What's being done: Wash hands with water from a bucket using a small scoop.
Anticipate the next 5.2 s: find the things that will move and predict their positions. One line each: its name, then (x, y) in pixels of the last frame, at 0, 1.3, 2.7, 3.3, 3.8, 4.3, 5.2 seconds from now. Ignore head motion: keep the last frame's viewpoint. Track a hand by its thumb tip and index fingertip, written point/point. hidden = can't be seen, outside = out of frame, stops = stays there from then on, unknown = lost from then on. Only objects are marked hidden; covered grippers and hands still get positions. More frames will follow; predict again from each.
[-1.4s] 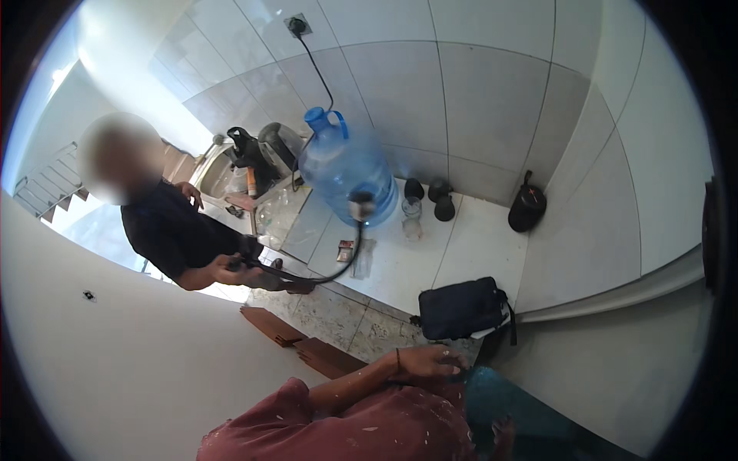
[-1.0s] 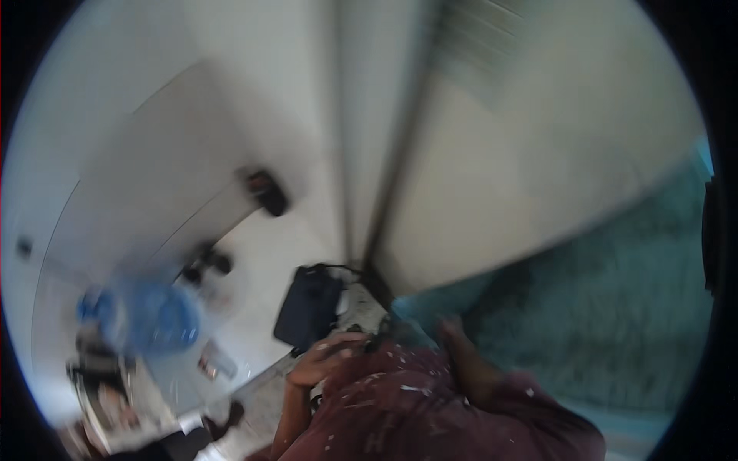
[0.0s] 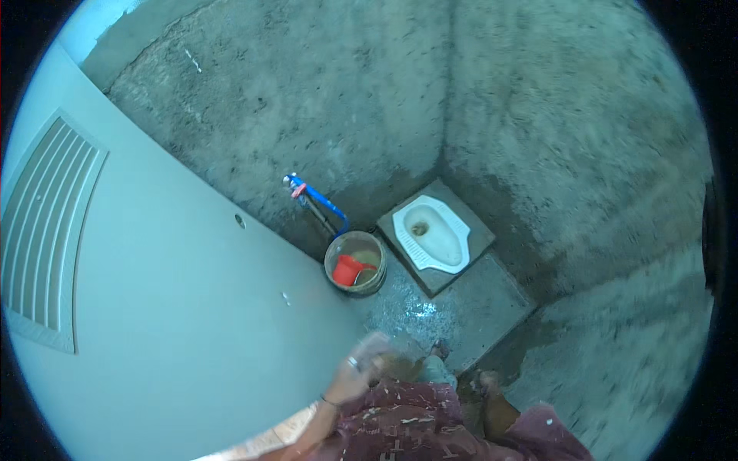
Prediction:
left hand: (372, 360)/(370, 334) (288, 198)/(290, 214) (312, 195)/(294, 188) (309, 187)/(290, 189) (306, 174)/(297, 186) (400, 269)/(407, 282) (441, 328)/(434, 332)
right hand: (479, 384)/(480, 388) (515, 229)/(512, 229) (373, 183)/(373, 189) (378, 200)/(381, 203) (386, 198)/(384, 201) (374, 253)/(381, 257) (356, 264)/(351, 268)

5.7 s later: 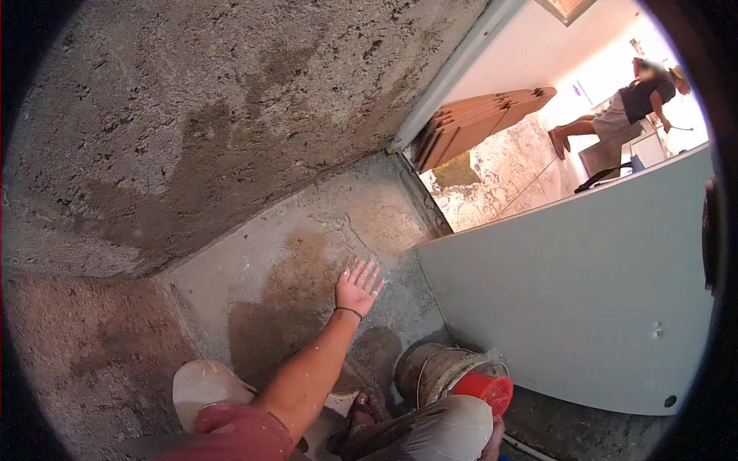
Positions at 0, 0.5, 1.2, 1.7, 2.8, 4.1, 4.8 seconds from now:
red plastic water scoop: (484, 392) (427, 333) (369, 318) (394, 311) stops
left hand: (346, 268)/(361, 260) (346, 276)/(360, 270) (291, 267)/(308, 259) (302, 275)/(318, 269) (319, 265)/(348, 258) (327, 266)/(350, 254) (363, 280)/(366, 280)
right hand: (496, 427)/(488, 416) (442, 356)/(438, 337) (390, 313)/(389, 307) (372, 301)/(357, 299) (350, 272)/(345, 269) (361, 281)/(348, 287) (361, 285)/(352, 298)

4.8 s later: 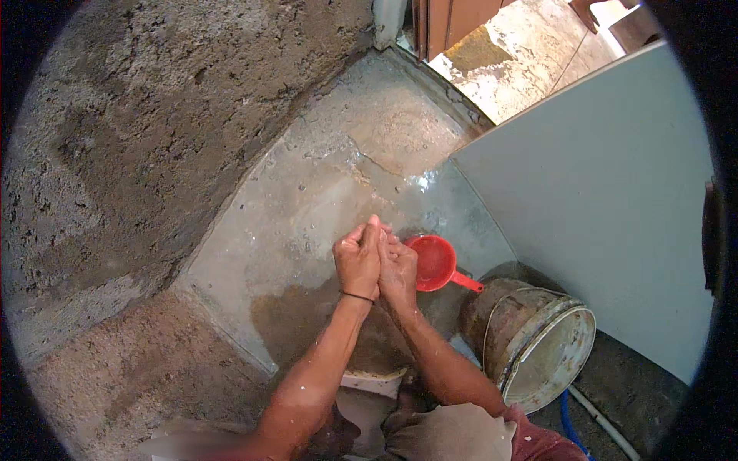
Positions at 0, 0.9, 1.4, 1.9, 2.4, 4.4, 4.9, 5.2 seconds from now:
left hand: (380, 223)/(387, 222) (385, 230)/(393, 218) (383, 230)/(390, 223) (362, 233)/(371, 240) (365, 237)/(372, 242) (358, 267)/(354, 265) (349, 264)/(347, 263) (347, 261)/(346, 263)
right hand: (380, 231)/(374, 251) (389, 227)/(390, 254) (388, 231)/(383, 249) (366, 253)/(374, 240) (372, 250)/(375, 247) (345, 263)/(341, 250) (300, 318)/(291, 303) (312, 305)/(312, 301)

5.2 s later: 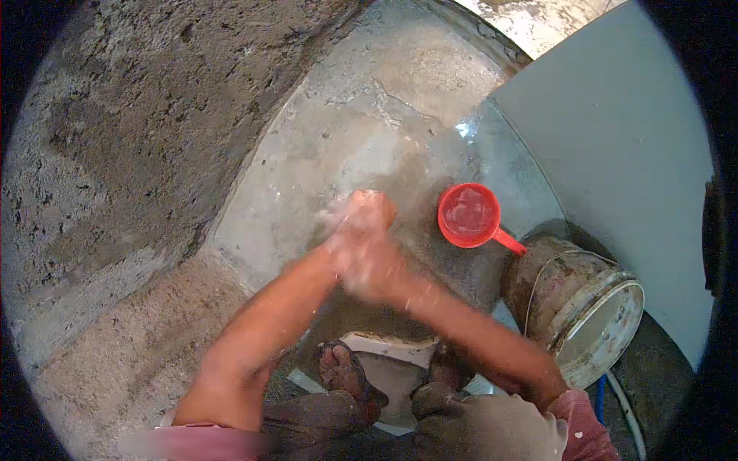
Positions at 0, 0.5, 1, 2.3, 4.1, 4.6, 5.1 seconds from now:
left hand: (380, 211)/(380, 213) (368, 197)/(368, 191) (386, 192)/(376, 176) (395, 193)/(389, 153) (346, 171)/(366, 147) (378, 156)/(389, 141) (353, 149)/(360, 142)
right hand: (335, 263)/(336, 258) (325, 254)/(313, 236) (319, 268)/(304, 256) (351, 210)/(372, 169) (476, 192)/(473, 197) (352, 186)/(357, 170) (361, 192)/(364, 152)

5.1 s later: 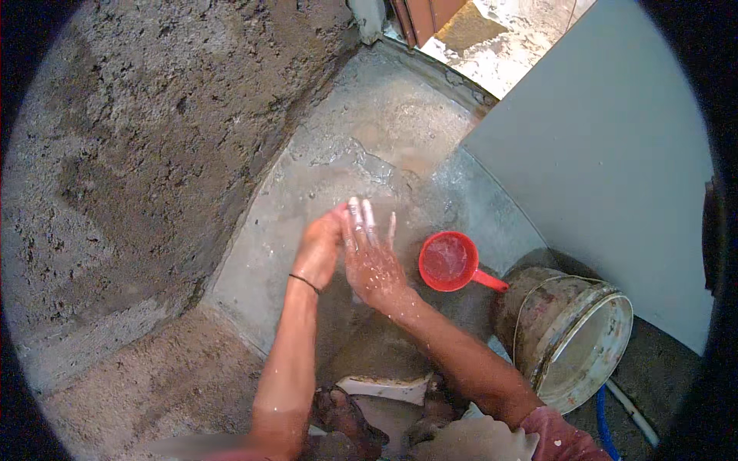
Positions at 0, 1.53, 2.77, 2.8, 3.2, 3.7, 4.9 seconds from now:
left hand: (335, 213)/(342, 206) (359, 224)/(365, 226) (359, 226)/(369, 231) (361, 227)/(371, 232) (374, 235)/(378, 228) (362, 228)/(370, 230) (361, 223)/(363, 235)
right hand: (345, 252)/(345, 216) (350, 268)/(340, 231) (349, 270)/(349, 227) (350, 269)/(350, 225) (349, 267)/(340, 227) (348, 263)/(344, 222) (347, 294)/(345, 263)

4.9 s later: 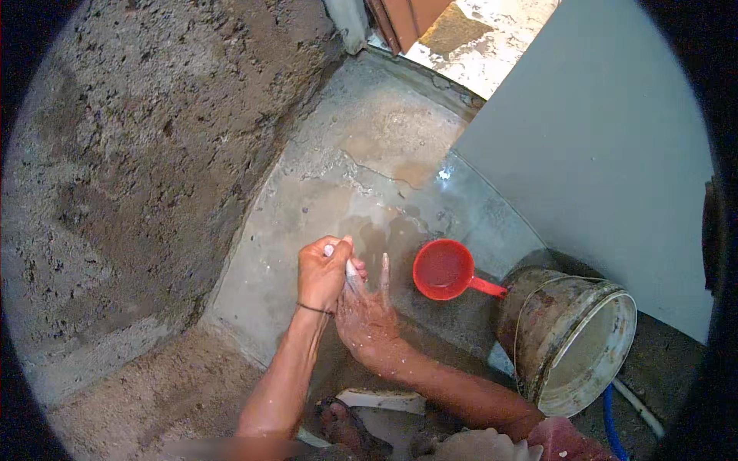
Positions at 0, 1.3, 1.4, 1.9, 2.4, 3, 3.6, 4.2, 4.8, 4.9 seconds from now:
left hand: (350, 236)/(353, 248) (299, 247)/(320, 230) (301, 238)/(332, 217) (324, 211)/(347, 194) (347, 238)/(351, 248) (345, 242)/(348, 247) (354, 262)/(342, 236) (352, 236)/(357, 270) (373, 239)/(383, 232) (359, 227)/(376, 239)
right hand: (341, 307)/(337, 276) (422, 260)/(417, 262) (402, 270)/(387, 265) (325, 310)/(316, 255) (332, 291)/(330, 254) (334, 285)/(325, 251) (340, 298)/(334, 270) (345, 294)/(351, 287) (352, 283)/(349, 261) (363, 268)/(359, 254)

